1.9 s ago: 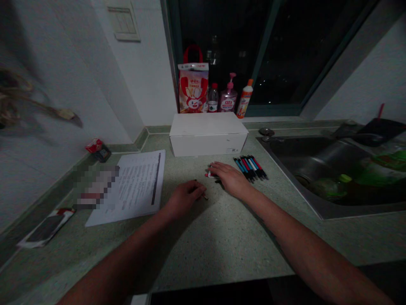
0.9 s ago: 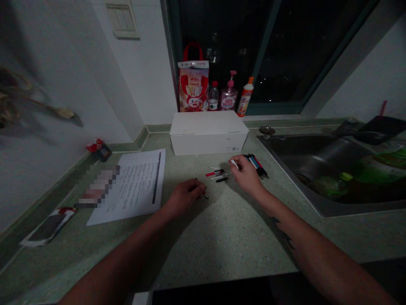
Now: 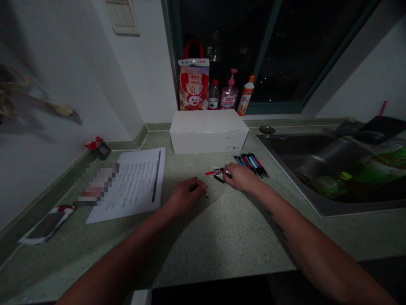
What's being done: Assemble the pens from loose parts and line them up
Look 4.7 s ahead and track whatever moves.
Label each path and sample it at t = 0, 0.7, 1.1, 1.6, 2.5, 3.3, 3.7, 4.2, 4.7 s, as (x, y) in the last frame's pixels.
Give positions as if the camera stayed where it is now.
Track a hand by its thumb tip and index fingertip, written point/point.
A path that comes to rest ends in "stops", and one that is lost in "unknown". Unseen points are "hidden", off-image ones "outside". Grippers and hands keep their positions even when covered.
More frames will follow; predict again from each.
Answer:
white pen barrel with black clicker: (229, 175) (219, 183) (214, 185) (212, 185) (232, 168) (220, 183) (218, 184) (215, 189) (232, 166)
thin white ink refill: hidden (223, 171) (223, 171) (223, 171) (227, 171) (201, 179) (194, 176) (203, 185) (228, 158)
black pen grip section: (219, 179) (209, 193) stops
left hand: (206, 186)/(206, 193) (206, 188)/(205, 188) (205, 184)/(203, 185) (205, 186)/(205, 186) (203, 183)/(205, 180) (204, 184)/(203, 187) (198, 179)/(196, 180) (209, 189)/(208, 182) (200, 180)/(201, 176)
right hand: (224, 175)/(225, 176) (211, 188)/(210, 188) (210, 187)/(212, 192) (208, 188)/(208, 192) (230, 170)/(231, 171) (210, 187)/(210, 189) (209, 187)/(212, 191) (207, 192)/(209, 196) (222, 169)/(224, 173)

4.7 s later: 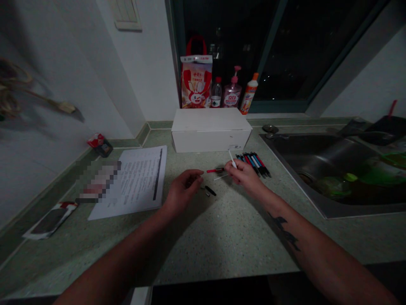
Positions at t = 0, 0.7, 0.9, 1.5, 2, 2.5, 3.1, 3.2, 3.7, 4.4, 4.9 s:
white pen barrel with black clicker: (235, 165) (222, 183) (223, 180) (218, 177) (217, 178) stops
thin white ink refill: (231, 157) (212, 179) (214, 175) (210, 174) (210, 176) hidden hidden hidden hidden hidden hidden
black pen grip section: (211, 191) (208, 185) (208, 179) (198, 171) (200, 173) (206, 178) stops
left hand: (202, 179)/(203, 175) (199, 176)/(198, 173) (206, 182)/(204, 176) (191, 170)/(191, 168) (195, 172)/(193, 169) (201, 177)/(199, 178) (201, 180)/(201, 177) (201, 180)/(202, 177) (202, 180)/(202, 179) (204, 180)/(204, 187) (205, 183)/(204, 178)
right hand: (224, 168)/(226, 172) (215, 189)/(217, 190) (213, 185)/(214, 184) (216, 179)/(213, 183) (215, 180)/(212, 182) (213, 184)/(205, 180) (215, 180)/(211, 179) (215, 180)/(210, 179) (214, 182)/(213, 182) stops

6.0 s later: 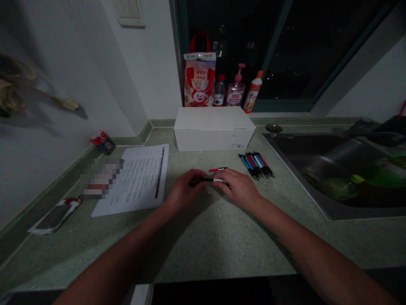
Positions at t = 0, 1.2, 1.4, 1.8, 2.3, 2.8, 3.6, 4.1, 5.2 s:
white pen barrel with black clicker: (219, 180) (231, 169) (240, 164) (226, 171) (228, 169) (223, 181) (217, 182) (216, 181) (226, 168)
thin white ink refill: hidden (222, 162) (233, 155) (218, 168) (219, 166) (214, 172) (209, 178) (209, 179) (221, 158)
black pen grip section: (207, 180) (200, 175) (208, 186) (215, 203) stops
left hand: (207, 183)/(205, 180) (199, 176)/(199, 176) (206, 189)/(210, 188) (217, 206)/(218, 207) (210, 190)/(213, 191) (210, 185)/(210, 183) (198, 172)/(198, 172) (206, 180)/(204, 179) (212, 202)/(220, 203)
right hand: (214, 183)/(214, 180) (227, 170)/(223, 169) (231, 162)/(229, 163) (223, 172)/(223, 172) (225, 170)/(225, 172) (211, 183)/(212, 186) (215, 182)/(212, 189) (215, 184)/(213, 190) (223, 169)/(219, 165)

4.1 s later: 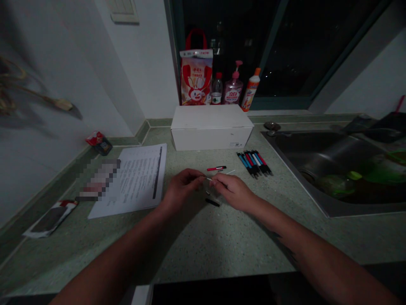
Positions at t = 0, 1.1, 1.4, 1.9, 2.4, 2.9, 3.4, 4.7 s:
white pen barrel with black clicker: (214, 180) (224, 167) (221, 170) (221, 171) (219, 173) (218, 179) (217, 181) (213, 182)
thin white ink refill: (207, 178) (220, 157) (213, 169) (213, 170) (211, 173) hidden hidden hidden
black pen grip section: (213, 202) (215, 202) (197, 171) (198, 171) (200, 173) (207, 179) stops
left hand: (204, 179)/(202, 178) (211, 201)/(219, 202) (195, 174)/(202, 171) (196, 174)/(202, 171) (196, 176)/(203, 173) (202, 180)/(207, 179) (201, 182)/(205, 182) (204, 182)/(204, 183)
right hand: (213, 183)/(212, 189) (222, 168)/(218, 164) (222, 171)/(214, 170) (222, 173)/(213, 171) (221, 176)/(211, 171) (215, 183)/(212, 180) stops

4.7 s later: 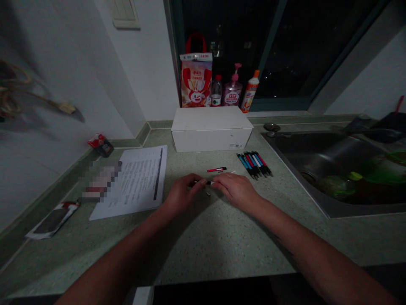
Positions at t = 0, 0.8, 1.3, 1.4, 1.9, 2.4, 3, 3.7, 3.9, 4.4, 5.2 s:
white pen barrel with black clicker: (213, 183) (214, 185) (225, 175) (225, 173) (222, 171) (225, 170) (217, 177) (218, 174) (219, 172) (216, 177) (215, 177)
black pen grip section: (208, 183) (205, 185) (225, 158) (228, 156) (227, 157) (229, 154) (219, 167) (221, 164) (222, 162) (207, 173) (205, 174)
left hand: (205, 183)/(205, 185) (205, 187)/(208, 186) (201, 186)/(207, 179) (206, 195)/(212, 192) (208, 199)/(213, 198) (221, 223)/(233, 209) (204, 245)/(212, 216) (179, 245)/(193, 236) (178, 241)/(193, 232) (189, 180)/(191, 175) (194, 174)/(190, 171)
right hand: (213, 184)/(212, 184) (214, 185)/(211, 188) (224, 165)/(222, 168) (225, 163)/(223, 165) (223, 168)/(222, 165) (225, 163)/(225, 163) (215, 177)/(215, 173) (216, 174)/(216, 170) (217, 172)/(218, 170) (214, 179)/(208, 175) (215, 179)/(209, 175)

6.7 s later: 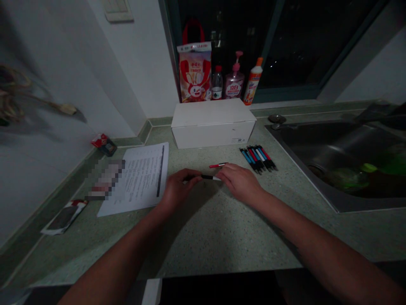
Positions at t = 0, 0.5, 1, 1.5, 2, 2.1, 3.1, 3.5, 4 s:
white pen barrel with black clicker: (217, 178) (217, 175) (219, 176) (219, 176) (219, 170) (221, 170) (233, 168) stops
black pen grip section: (207, 177) (205, 175) (207, 176) (207, 176) (207, 174) (211, 179) (233, 183) stops
silver pen tip cone: (200, 176) (200, 175) (200, 176) (200, 176) (201, 177) (206, 183) (233, 192) stops
left hand: (199, 178)/(200, 176) (198, 176)/(199, 177) (199, 177)/(200, 178) (199, 177)/(200, 180) (201, 177)/(201, 181) (207, 184)/(206, 188) (208, 182)/(210, 191) stops
right hand: (217, 175)/(215, 177) (217, 178)/(213, 174) (217, 179)/(214, 174) (218, 178)/(214, 175) (221, 170)/(224, 165) (223, 165)/(226, 160) (232, 154)/(236, 146) (231, 155)/(235, 151) (231, 155)/(232, 150)

